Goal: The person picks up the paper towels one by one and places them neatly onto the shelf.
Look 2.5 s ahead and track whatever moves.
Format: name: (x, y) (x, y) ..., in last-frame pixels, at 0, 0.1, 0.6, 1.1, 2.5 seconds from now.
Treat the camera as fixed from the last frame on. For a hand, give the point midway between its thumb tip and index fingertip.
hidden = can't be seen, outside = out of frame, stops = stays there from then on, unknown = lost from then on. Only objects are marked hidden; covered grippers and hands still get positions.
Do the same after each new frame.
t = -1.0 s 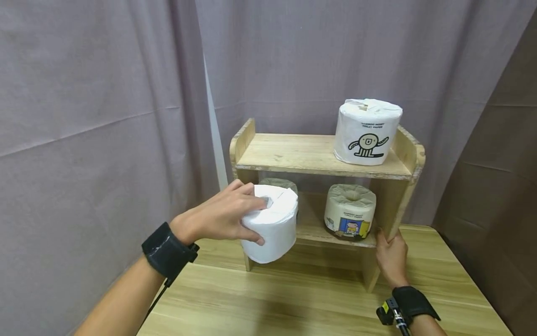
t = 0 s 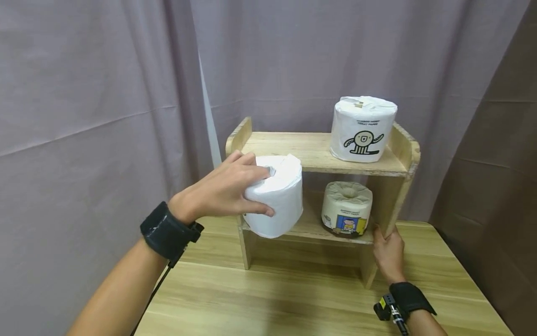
white wrapped paper roll with cartoon figure: (274, 196) (275, 193) (277, 180) (275, 161) (283, 131)
left hand: (280, 203) (281, 199) (283, 187) (283, 166) (295, 132)

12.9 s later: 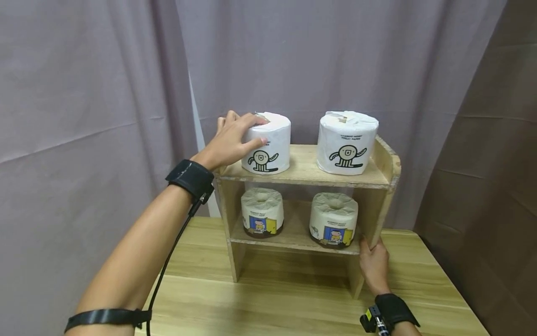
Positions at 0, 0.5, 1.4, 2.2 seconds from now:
left hand: (276, 132) (277, 129) (307, 128) (327, 132)

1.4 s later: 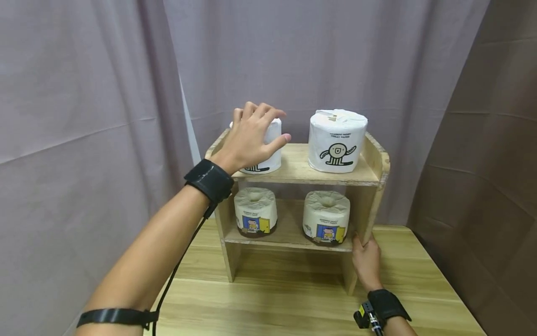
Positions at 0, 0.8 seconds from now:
left hand: (297, 127) (316, 131)

